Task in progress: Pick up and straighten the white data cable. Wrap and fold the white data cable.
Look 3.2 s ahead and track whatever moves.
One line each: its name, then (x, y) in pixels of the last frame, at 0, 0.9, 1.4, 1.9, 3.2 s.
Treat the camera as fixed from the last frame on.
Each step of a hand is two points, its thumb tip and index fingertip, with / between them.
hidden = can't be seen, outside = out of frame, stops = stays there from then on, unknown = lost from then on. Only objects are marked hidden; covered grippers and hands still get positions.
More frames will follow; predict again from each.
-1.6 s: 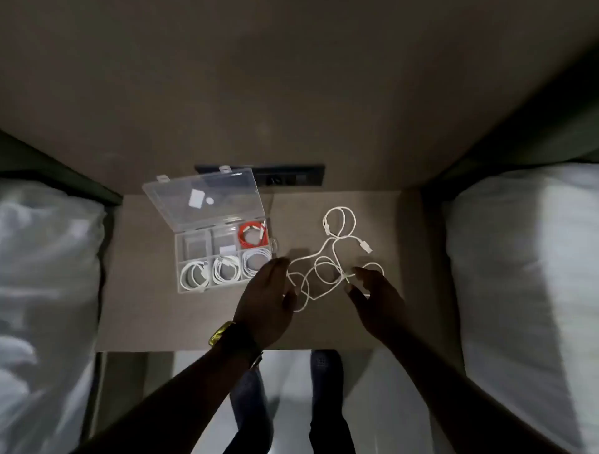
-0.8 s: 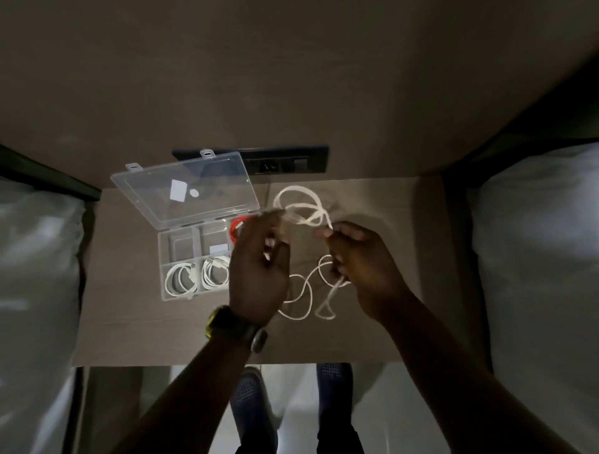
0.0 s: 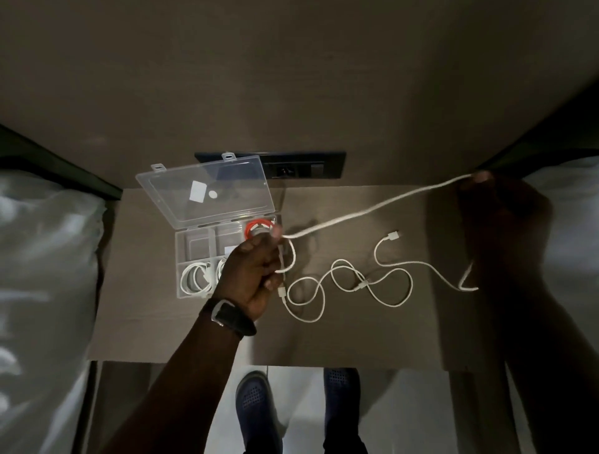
white data cable: (370, 210) (296, 224) (316, 246) (333, 288) (297, 235)
left hand: (278, 232)/(284, 238) (293, 263)/(294, 247) (313, 260)/(331, 304) (337, 275)/(337, 316) (293, 218)/(297, 266)
right hand: (475, 173)/(459, 189) (309, 279)/(300, 295) (323, 268)/(309, 285) (353, 280)/(358, 286) (324, 208)/(316, 206)

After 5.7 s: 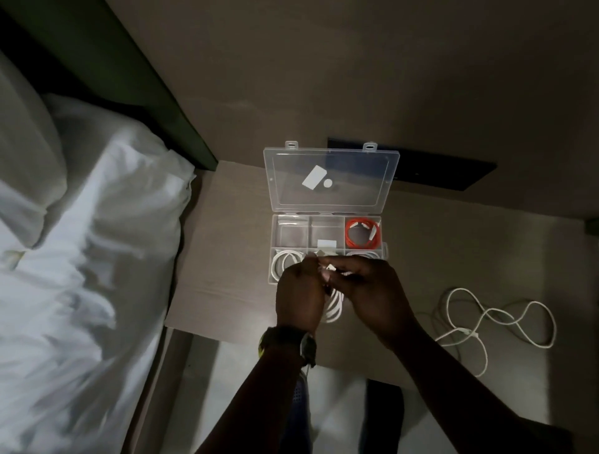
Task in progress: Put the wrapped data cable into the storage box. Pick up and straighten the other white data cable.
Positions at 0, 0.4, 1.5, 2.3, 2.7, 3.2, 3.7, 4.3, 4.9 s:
white data cable: (332, 300) (330, 230) (327, 228) (328, 228) (329, 233) stops
white data cable: (487, 323) (487, 323) (487, 323) (487, 323) (487, 323) (487, 323) (503, 316) (558, 343) outside
left hand: (310, 255)/(323, 265) (316, 233)/(325, 215) (323, 247)/(316, 233) (326, 245)/(318, 230) (324, 249)/(317, 224) (414, 326)/(426, 316) (428, 340)/(422, 340) (495, 338)/(488, 360) (516, 322)/(527, 337)
right hand: (323, 272)/(318, 254) (330, 213)/(331, 208) (341, 246)/(340, 233) (333, 257)/(337, 239) (344, 269)/(348, 243) (508, 336)/(499, 324) (480, 357)/(474, 353) (500, 327)/(492, 338) (595, 311)/(574, 310)

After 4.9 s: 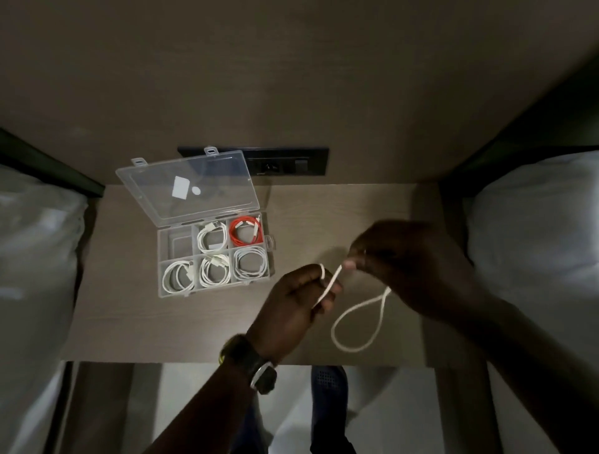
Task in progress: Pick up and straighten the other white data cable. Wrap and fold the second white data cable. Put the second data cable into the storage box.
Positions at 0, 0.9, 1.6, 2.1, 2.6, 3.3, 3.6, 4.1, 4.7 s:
white data cable: (348, 304) (296, 269) (306, 262) (303, 293) (253, 258) (182, 320) (164, 321) (146, 313) (162, 241)
left hand: (327, 282)/(338, 294) (271, 244)/(275, 253) (281, 249)/(291, 261) (285, 255)/(293, 257) (228, 230)/(231, 235) (194, 261)/(197, 318) (177, 265)/(207, 311) (144, 261)/(166, 298) (159, 234)/(167, 224)
right hand: (347, 259)/(346, 263) (316, 263)/(331, 278) (343, 262)/(352, 275) (318, 330)/(323, 333) (281, 303)/(282, 297) (233, 282)/(224, 275) (175, 338)/(178, 299) (166, 306)/(164, 295) (172, 230)/(180, 231)

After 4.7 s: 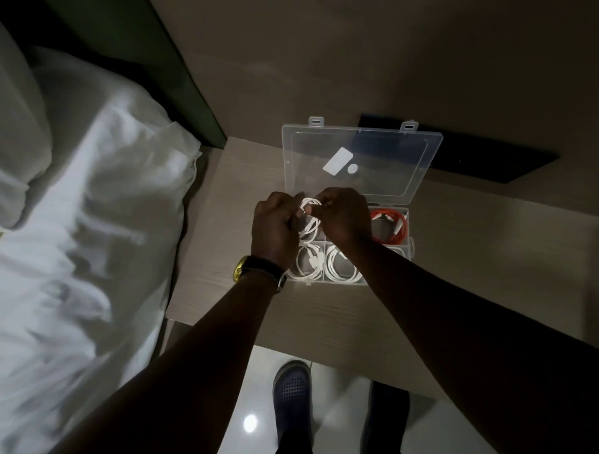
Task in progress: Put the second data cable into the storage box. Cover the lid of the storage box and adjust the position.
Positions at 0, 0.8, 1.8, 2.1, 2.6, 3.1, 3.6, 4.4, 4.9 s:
left hand: (299, 209)/(303, 199) (300, 238)/(306, 217) (283, 226)/(290, 211) (282, 169)/(271, 132) (310, 285)/(302, 246) (308, 289)/(300, 245) (303, 283)/(300, 244) (305, 280)/(301, 238) (308, 277)/(300, 238)
right hand: (308, 208)/(314, 210) (315, 243)/(319, 215) (338, 233)/(324, 219) (448, 148)/(450, 151) (384, 298)/(388, 271) (378, 297)/(385, 267) (376, 294)/(387, 272) (372, 293)/(386, 269) (375, 287)/(386, 263)

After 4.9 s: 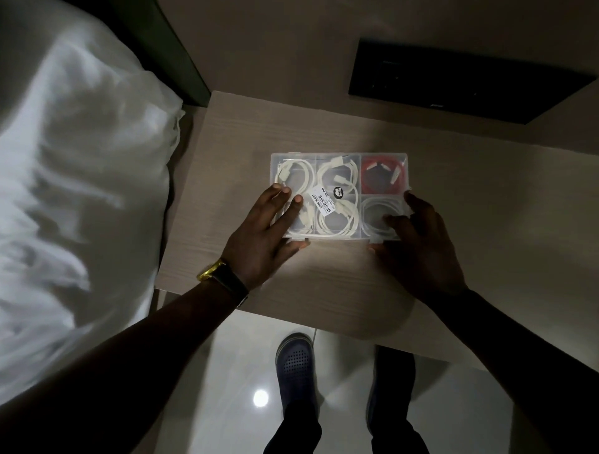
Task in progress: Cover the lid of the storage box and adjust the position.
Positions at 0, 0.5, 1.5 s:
clear plastic storage box with lid: (339, 197) (380, 179) (429, 159)
left hand: (305, 239)/(294, 196) (336, 221)/(325, 174) (361, 197)/(352, 138)
right hand: (378, 247)/(390, 220) (408, 235)/(428, 207) (485, 192)/(506, 162)

